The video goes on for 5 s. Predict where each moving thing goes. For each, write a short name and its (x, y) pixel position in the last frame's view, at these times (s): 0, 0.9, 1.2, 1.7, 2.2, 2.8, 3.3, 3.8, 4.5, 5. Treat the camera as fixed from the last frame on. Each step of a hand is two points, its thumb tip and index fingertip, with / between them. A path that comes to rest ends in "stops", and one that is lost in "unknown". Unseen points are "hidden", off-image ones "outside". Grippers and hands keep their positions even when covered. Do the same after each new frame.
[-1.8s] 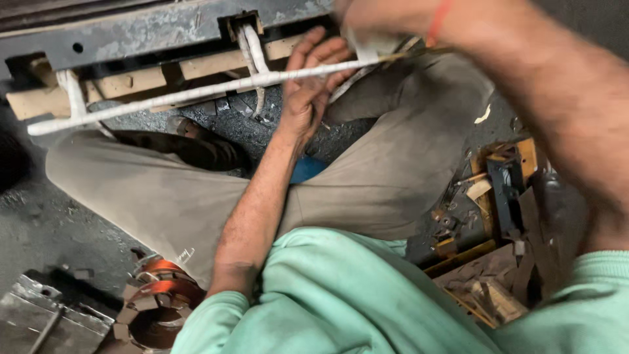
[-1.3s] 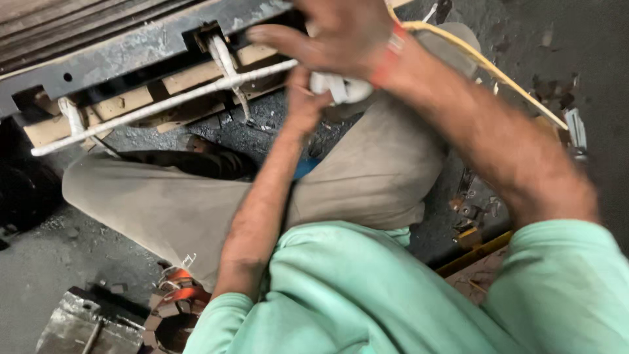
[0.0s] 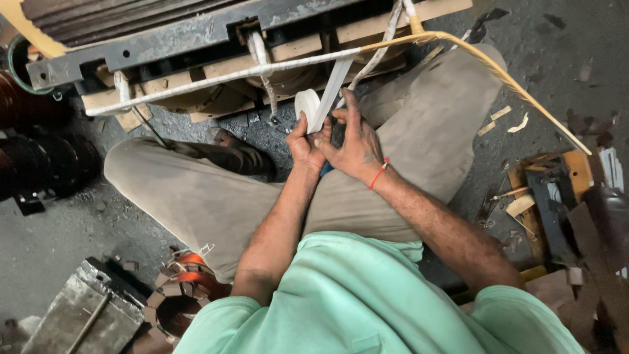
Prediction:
roll of white cloth tape: (309, 109) (404, 155) (439, 56) (395, 77) (372, 88) (377, 155) (421, 188) (397, 131) (375, 78) (383, 102)
left hand: (299, 108)/(310, 101) (346, 116)/(362, 82) (333, 81)/(346, 56) (345, 82)/(317, 40) (380, 110)/(384, 79) (351, 91)/(359, 66) (378, 77)/(376, 37) (348, 80)/(343, 35) (377, 85)/(374, 55) (371, 114)/(382, 98)
right hand: (318, 141)/(350, 88) (409, 147)/(415, 120) (454, 29)/outside (333, 67)/(312, 39) (374, 88)/(401, 54) (376, 147)/(380, 114) (420, 171)/(433, 134) unknown

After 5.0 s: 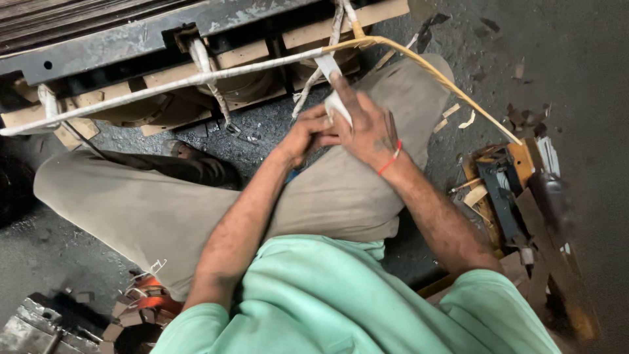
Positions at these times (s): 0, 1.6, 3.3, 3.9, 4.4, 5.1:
roll of white cloth tape: (337, 106) (317, 65) (315, 50) (382, 158) outside (329, 81)
left hand: (327, 118)/(337, 102) (318, 77)/(301, 43) (320, 75)/(296, 40) (337, 143)/(357, 114) (305, 84)/(295, 55) (329, 90)/(323, 57)
right hand: (337, 112)/(342, 71) (317, 47)/(326, 15) unknown

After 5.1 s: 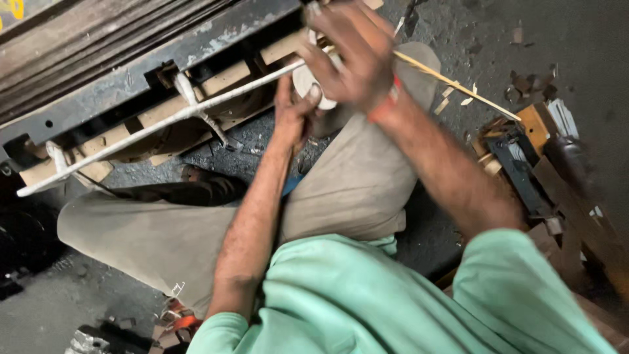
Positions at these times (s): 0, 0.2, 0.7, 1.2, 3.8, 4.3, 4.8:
roll of white cloth tape: (314, 85) (337, 95) (391, 139) hidden hidden (372, 89) (350, 73)
left hand: (316, 94)/(305, 62) (332, 109)/(335, 77) (298, 107)/(305, 89) (294, 92)/(282, 67) unknown
right hand: (302, 49)/(316, 26) (332, 107)/(354, 65) (387, 127)/(385, 93) (292, 26)/(301, 29) (366, 77)/(368, 76) (388, 79)/(379, 72) (369, 66)/(346, 69)

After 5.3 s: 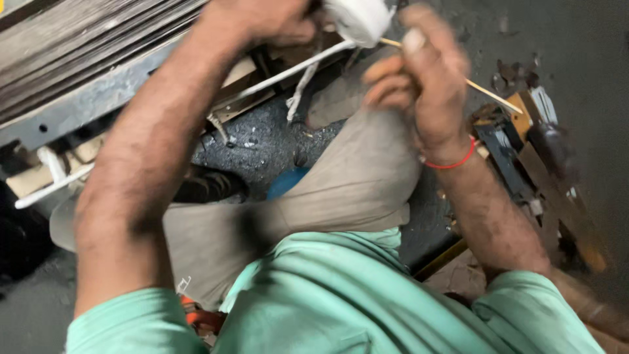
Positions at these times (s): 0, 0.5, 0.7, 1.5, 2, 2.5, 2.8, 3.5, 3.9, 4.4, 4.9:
roll of white cloth tape: (358, 17) (312, 24) (307, 46) (328, 101) (369, 96) (383, 27) (376, 9) (323, 24) (302, 70) (332, 88) (372, 34)
left hand: (312, 29)/(315, 19) (267, 22)/(264, 14) (302, 118)/(289, 101) (345, 110)/(294, 96) (305, 74)/(302, 60) (364, 24)/(350, 1) (358, 23)/outside (329, 45)/(307, 7) (311, 80)/(297, 65) (353, 91)/(349, 89) (302, 75)/(295, 69)
right hand: (417, 40)/(403, 11) (323, 36)/(329, 16) (318, 49)/(294, 20) (356, 98)/(348, 63) (377, 76)/(376, 57) outside outside (369, 19)/(351, 6) (354, 44)/(352, 30) (347, 86)/(332, 54) (374, 19)/outside

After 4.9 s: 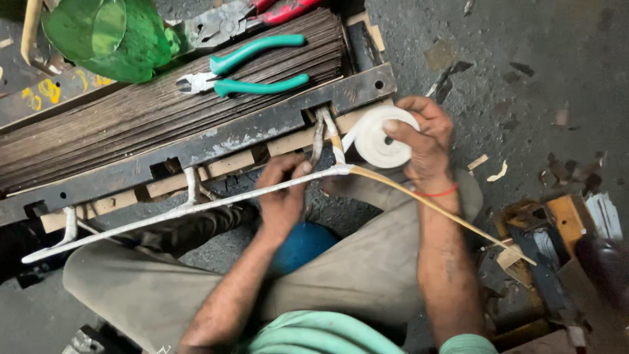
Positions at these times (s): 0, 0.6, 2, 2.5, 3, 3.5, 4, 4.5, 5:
roll of white cloth tape: (386, 137) (353, 113) (367, 163) (393, 122) (347, 117) (314, 181) (303, 184) (356, 163) (398, 171)
left hand: (308, 166)/(302, 160) (351, 130)/(321, 74) (313, 167)/(338, 160) (312, 154)/(303, 137) (337, 138)/(310, 97) (323, 181)/(306, 170) (311, 181)/(298, 171) (376, 178)/(376, 172) (321, 174)/(328, 165)
right hand: (389, 125)/(398, 104) (357, 123)/(390, 66) (364, 164)/(358, 145) (384, 123)/(412, 87) (406, 137)/(424, 40) (372, 141)/(363, 137) (364, 132)/(358, 132) (353, 173)/(351, 133) (392, 171)/(388, 151)

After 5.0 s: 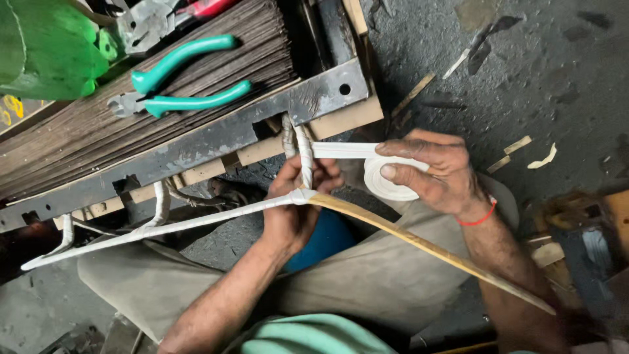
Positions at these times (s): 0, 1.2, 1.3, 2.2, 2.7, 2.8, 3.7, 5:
roll of white cloth tape: (395, 174) (376, 156) (360, 157) (402, 148) (286, 146) (286, 144) (350, 175) (277, 176)
left hand: (307, 177)/(317, 164) (269, 169)/(276, 148) (266, 172)/(273, 150) (270, 175)/(274, 143) (289, 178)/(235, 129) (295, 164)/(245, 121) (376, 209)/(374, 199) (257, 190)/(269, 158)
right hand: (388, 174)/(384, 150) (372, 161)/(364, 142) (366, 162)/(360, 151) (391, 149)/(395, 124) (264, 167)/(257, 107) (266, 165)/(264, 102) (348, 192)/(344, 143) (277, 205)/(284, 166)

